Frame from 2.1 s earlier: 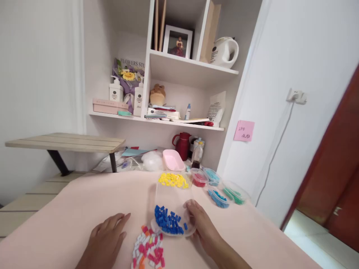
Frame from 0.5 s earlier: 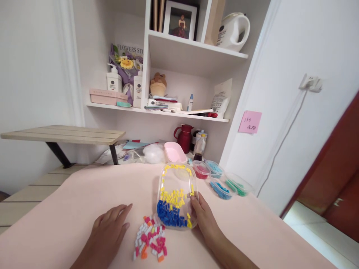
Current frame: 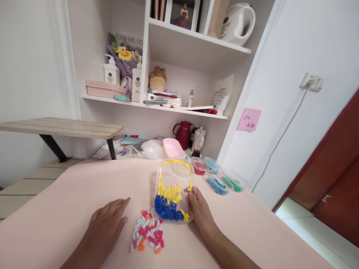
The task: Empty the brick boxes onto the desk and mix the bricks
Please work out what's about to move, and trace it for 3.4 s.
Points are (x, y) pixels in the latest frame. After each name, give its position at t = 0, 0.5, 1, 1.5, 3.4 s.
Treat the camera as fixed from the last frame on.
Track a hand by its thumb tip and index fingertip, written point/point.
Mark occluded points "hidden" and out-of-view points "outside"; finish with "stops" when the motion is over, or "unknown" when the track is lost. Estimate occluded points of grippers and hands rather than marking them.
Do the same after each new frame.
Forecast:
large clear plastic tray: (174, 190) (179, 185) (175, 186) (171, 190) (162, 252)
dark blue and yellow bricks: (169, 204) (171, 198) (166, 207) (161, 213) (156, 217)
left hand: (121, 216)/(128, 202) (123, 216)/(129, 201) (128, 217)/(133, 198) (133, 222)/(138, 201) unknown
right hand: (190, 191)/(185, 193) (192, 190)/(188, 191) (187, 193)/(184, 188) (182, 202)/(181, 190) (175, 225)/(168, 208)

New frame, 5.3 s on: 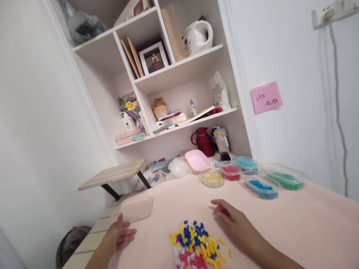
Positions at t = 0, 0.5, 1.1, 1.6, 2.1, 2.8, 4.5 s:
round clear tub for pale yellow bricks: (213, 179) (213, 179) (213, 179) (213, 179) (208, 179) (184, 227) (138, 224)
pale yellow bricks: (213, 180) (213, 180) (213, 180) (213, 180) (207, 179) (181, 237) (184, 248)
left hand: (127, 213)/(130, 224) (134, 215)/(129, 227) (150, 217)/(154, 213) (142, 228)/(144, 220) (140, 217)/(138, 211) (155, 223)/(160, 218) (166, 233)/(173, 227)
right hand: (216, 212)/(211, 206) (217, 215)/(210, 211) (218, 212)/(213, 209) (218, 207)/(213, 207) (213, 185)/(209, 184) (192, 227)/(200, 228) (147, 222)/(145, 229)

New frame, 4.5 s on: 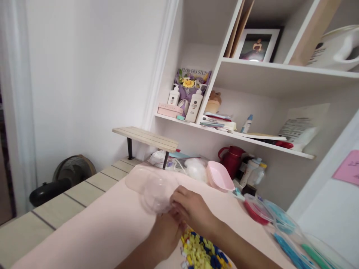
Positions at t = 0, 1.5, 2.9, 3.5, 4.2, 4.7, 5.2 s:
round clear tub for pale yellow bricks: (157, 194) (160, 177) stops
clear tub for blue bricks: (292, 252) (279, 235) (219, 247) (240, 223) (250, 228) (253, 231) (254, 232)
bright blue bricks: (292, 253) (279, 236) (218, 253) (237, 262) stops
pink, white and orange bricks: outside outside outside outside outside outside (217, 267)
right hand: (175, 202)/(171, 207) (304, 258)/(294, 257) (249, 253)/(250, 266) (271, 240)/(272, 244) (285, 240)/(286, 244) (289, 243)/(287, 245) (289, 243)/(287, 248)

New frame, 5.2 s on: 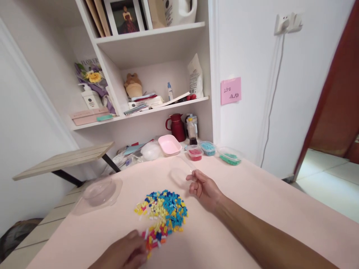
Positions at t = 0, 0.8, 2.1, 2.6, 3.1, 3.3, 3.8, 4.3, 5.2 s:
clear tub for blue bricks: (182, 177) (147, 206) (96, 187) stops
clear tub for green bricks: (229, 158) (229, 158) (229, 158) (229, 158) (229, 158) (224, 157) (156, 186) (146, 202) (146, 207)
small clear plastic lid: (230, 153) (230, 153) (230, 153) (230, 153) (230, 153) (224, 153) (159, 179) (149, 196) (147, 200)
green bricks: (229, 159) (229, 159) (229, 159) (229, 159) (229, 159) (224, 159) (154, 188) (144, 204) (144, 210)
pink, white and orange bricks: (145, 235) (136, 220) stops
right hand: (194, 171)/(194, 175) (183, 205)/(177, 183) (182, 182)/(180, 186) (190, 179)/(185, 180) (219, 159)/(224, 145) (226, 162)/(225, 150) (153, 198)/(152, 173) (139, 219)/(140, 189) (149, 206)/(143, 191)

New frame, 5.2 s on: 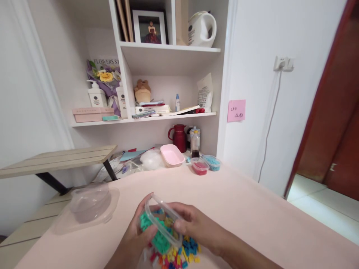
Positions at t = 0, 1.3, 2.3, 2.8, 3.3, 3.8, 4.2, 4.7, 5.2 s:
clear tub for green bricks: (158, 228) (144, 216) (146, 216) (150, 220) (157, 222) (146, 215) (148, 208) (153, 216) (155, 217)
small clear plastic lid: (164, 219) (183, 193) (184, 192) (184, 193) (183, 192) (184, 189) (175, 179) (155, 210) (157, 212)
green bricks: (155, 232) (140, 221) (145, 215) (150, 221) (162, 225) (166, 225) stops
left hand: (155, 223)/(150, 196) (149, 213)/(138, 190) (156, 223)/(147, 192) (156, 230)/(157, 198) (159, 232)/(179, 225) (152, 221)/(153, 196) (154, 211)/(138, 185) (157, 221)/(138, 188) (157, 222)/(136, 189)
right hand: (176, 229)/(159, 208) (196, 181)/(191, 183) (198, 181)/(192, 184) (198, 182)/(192, 184) (198, 182)/(191, 184) (198, 181)/(191, 183) (190, 189)/(182, 183) (169, 250)/(160, 209) (170, 241)/(159, 208)

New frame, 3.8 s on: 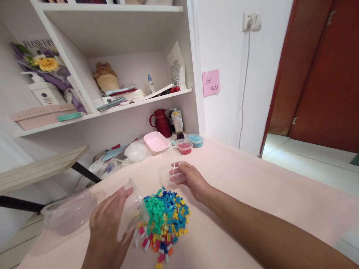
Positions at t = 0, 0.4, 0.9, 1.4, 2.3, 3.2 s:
clear tub for green bricks: (132, 210) (130, 203) (129, 210) (132, 210) (138, 208) outside
small clear plastic lid: (171, 173) (157, 166) (129, 203) (135, 204) (139, 202) outside
left hand: (133, 216)/(125, 193) (130, 207)/(114, 184) (132, 217)/(114, 187) (132, 217)/(110, 189) (134, 218)/(124, 202) outside
right hand: (179, 163)/(173, 167) (168, 173)/(161, 170) (148, 240)/(134, 204) (154, 228)/(136, 202) (152, 230)/(137, 206) (176, 176)/(173, 173)

